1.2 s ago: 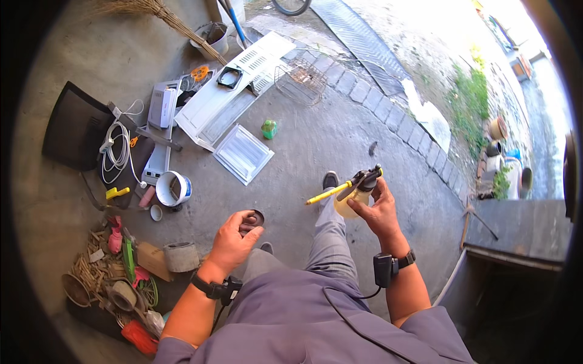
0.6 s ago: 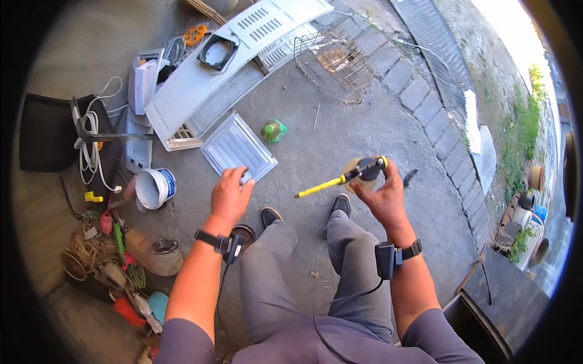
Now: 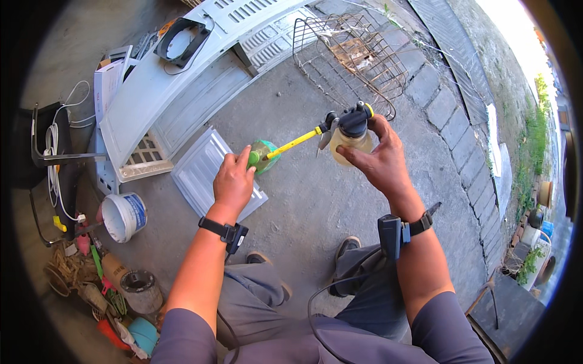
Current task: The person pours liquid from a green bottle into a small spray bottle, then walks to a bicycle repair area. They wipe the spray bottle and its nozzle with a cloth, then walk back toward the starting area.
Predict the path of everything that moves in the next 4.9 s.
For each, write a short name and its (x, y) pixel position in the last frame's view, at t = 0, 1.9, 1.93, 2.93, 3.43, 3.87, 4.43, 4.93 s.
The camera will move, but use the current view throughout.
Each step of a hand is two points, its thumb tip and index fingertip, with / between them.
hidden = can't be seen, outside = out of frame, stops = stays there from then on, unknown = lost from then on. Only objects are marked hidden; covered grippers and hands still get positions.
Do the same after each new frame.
translucent spray bottle body: (351, 145) (329, 155) (330, 155) (335, 159) stops
black sprayer head with yellow nozzle: (351, 122) (333, 141) (335, 143) (342, 159) stops
left hand: (252, 171)/(248, 148) (257, 163)/(254, 150) (257, 163)/(254, 150) (256, 166)/(253, 153) (256, 164)/(251, 151) (259, 163)/(253, 152) (262, 161)/(250, 155) (256, 163)/(250, 153)
right hand: (339, 150)/(357, 119) (326, 155)/(341, 138) (328, 155)/(342, 139) (293, 197)/(304, 176) (256, 173)/(264, 138) stops

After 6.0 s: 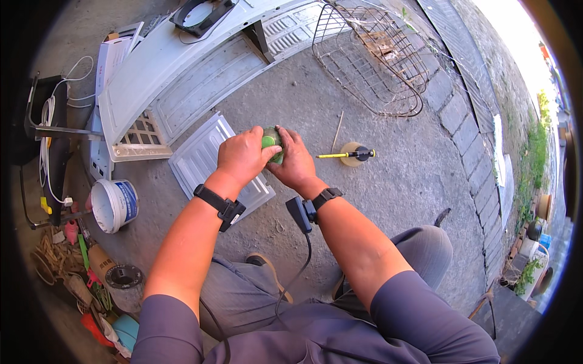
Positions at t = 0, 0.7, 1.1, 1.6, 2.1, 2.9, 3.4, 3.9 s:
translucent spray bottle body: (352, 155) (352, 155) (352, 155) (352, 155) (352, 155) (352, 154) (356, 156) (369, 162)
black sprayer head with yellow nozzle: (362, 153) (362, 153) (362, 153) (362, 153) (362, 153) (362, 152) (378, 147) (432, 139)
green plastic bottle: (272, 147) (272, 151) (268, 153) (265, 156) (262, 156) (276, 159) stops
small green bottle cap: (268, 142) (267, 144) (266, 143) (265, 140) (232, 149) (194, 161) (196, 164) (198, 171)
left hand: (270, 150)/(259, 137) (268, 154)/(262, 140) (265, 146)/(258, 137) (268, 144)/(260, 135) (227, 177)/(228, 169) (228, 174)/(221, 161) (222, 162)/(213, 150) (334, 200)/(312, 148)
right hand: (267, 163)/(279, 127) (267, 164)/(278, 127) (267, 164)/(279, 127) (267, 164)/(278, 127) (268, 168)/(285, 127) (351, 158)/(372, 145) (366, 146)/(381, 143) (398, 137)/(407, 118)

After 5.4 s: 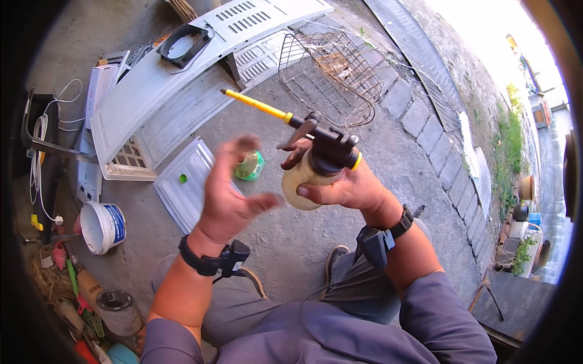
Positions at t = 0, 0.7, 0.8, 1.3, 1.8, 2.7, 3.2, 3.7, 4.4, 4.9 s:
translucent spray bottle body: (308, 184) (304, 180) (303, 175) (306, 160) (294, 182) (294, 162) (292, 157) (285, 155) (266, 155) (258, 154)
black sprayer head with yellow nozzle: (326, 146) (285, 179) (283, 171) (292, 155) (287, 172) (235, 139) (213, 139) (204, 147) (173, 144) (157, 144)
left hand: (283, 206)/(248, 138) (298, 199)/(273, 178) (296, 184)/(266, 176) (255, 154)/(263, 139) (274, 177)/(269, 163) (225, 145)/(217, 143) (204, 143)/(200, 140) (198, 146)/(195, 142) (174, 140)/(173, 138) (168, 136)/(169, 136)
right hand: (300, 196)/(291, 154) (291, 192)/(290, 173) (292, 184)/(291, 167) (289, 176)/(295, 156) (282, 204)/(281, 177) (283, 185)/(289, 158) (283, 176)/(285, 143) (278, 176)/(282, 134) (265, 170)/(269, 141) (265, 166)/(260, 141)

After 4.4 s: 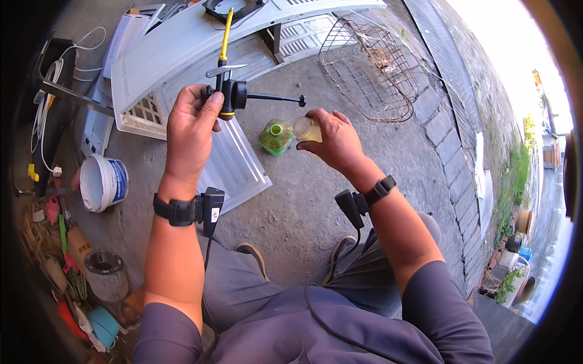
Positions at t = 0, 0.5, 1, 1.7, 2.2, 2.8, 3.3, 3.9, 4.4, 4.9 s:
translucent spray bottle body: (309, 130) (300, 128) (296, 127) (295, 128) (294, 129) (293, 130) stops
black sprayer head with yellow nozzle: (229, 93) (223, 86) (223, 83) (222, 82) (221, 81) (223, 81) (221, 80) (218, 79) (214, 78) (210, 78)
left hand: (218, 93)/(216, 92) (213, 87)/(211, 88) stops
right hand: (299, 146)/(309, 117) (299, 142)/(298, 116) (296, 141)/(294, 117) (298, 142)/(293, 118) (297, 140)/(294, 120) (299, 140)/(293, 119) (298, 139)/(290, 118) (299, 137)/(291, 118) (297, 126)/(290, 120) unknown

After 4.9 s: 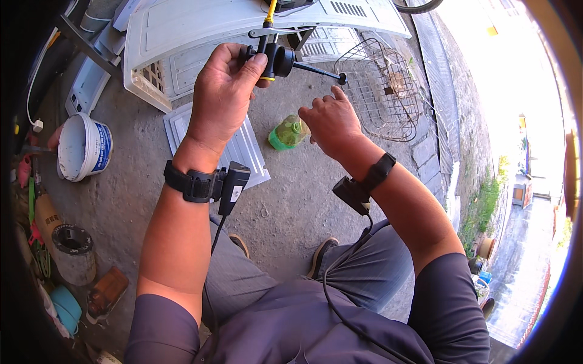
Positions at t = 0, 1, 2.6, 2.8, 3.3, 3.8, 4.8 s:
translucent spray bottle body: (309, 128) (314, 126) (354, 153) (352, 149) (349, 149) (356, 150) (405, 180)
black sprayer head with yellow nozzle: (274, 59) (272, 59) (333, 103) (338, 115) (342, 125) (350, 133) (439, 179)
left hand: (262, 57)/(259, 58) (261, 58)/(256, 58) (328, 103)/(321, 96) (331, 115)/(324, 106) (334, 126)/(328, 115) (353, 138)/(345, 120) (205, 140)/(205, 128)

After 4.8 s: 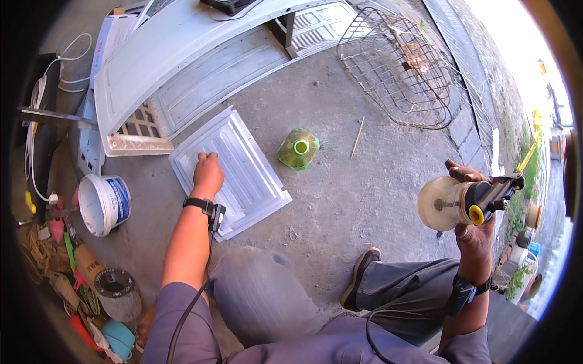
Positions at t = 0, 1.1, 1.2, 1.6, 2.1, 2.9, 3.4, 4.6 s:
translucent spray bottle body: (445, 202) (444, 183) (449, 184) (458, 186) (462, 188) (467, 192) (468, 191) (455, 177)
black sprayer head with yellow nozzle: (487, 197) (460, 154) (462, 154) (471, 154) (477, 151) (483, 155) (483, 154) (469, 149)
left hand: (217, 169)/(214, 156) (296, 148)/(289, 133) (296, 152)/(289, 136) (295, 150)/(287, 135) (291, 142)/(275, 131) (288, 149)/(284, 133) (284, 150)/(280, 131) (289, 151)/(284, 137)
right hand: (455, 238)/(464, 174) (443, 197)/(453, 141) (445, 196)/(458, 142) (454, 198)/(466, 143) (461, 199)/(468, 142) (467, 202)/(474, 145) (466, 202)/(474, 144) (452, 190)/(462, 138)

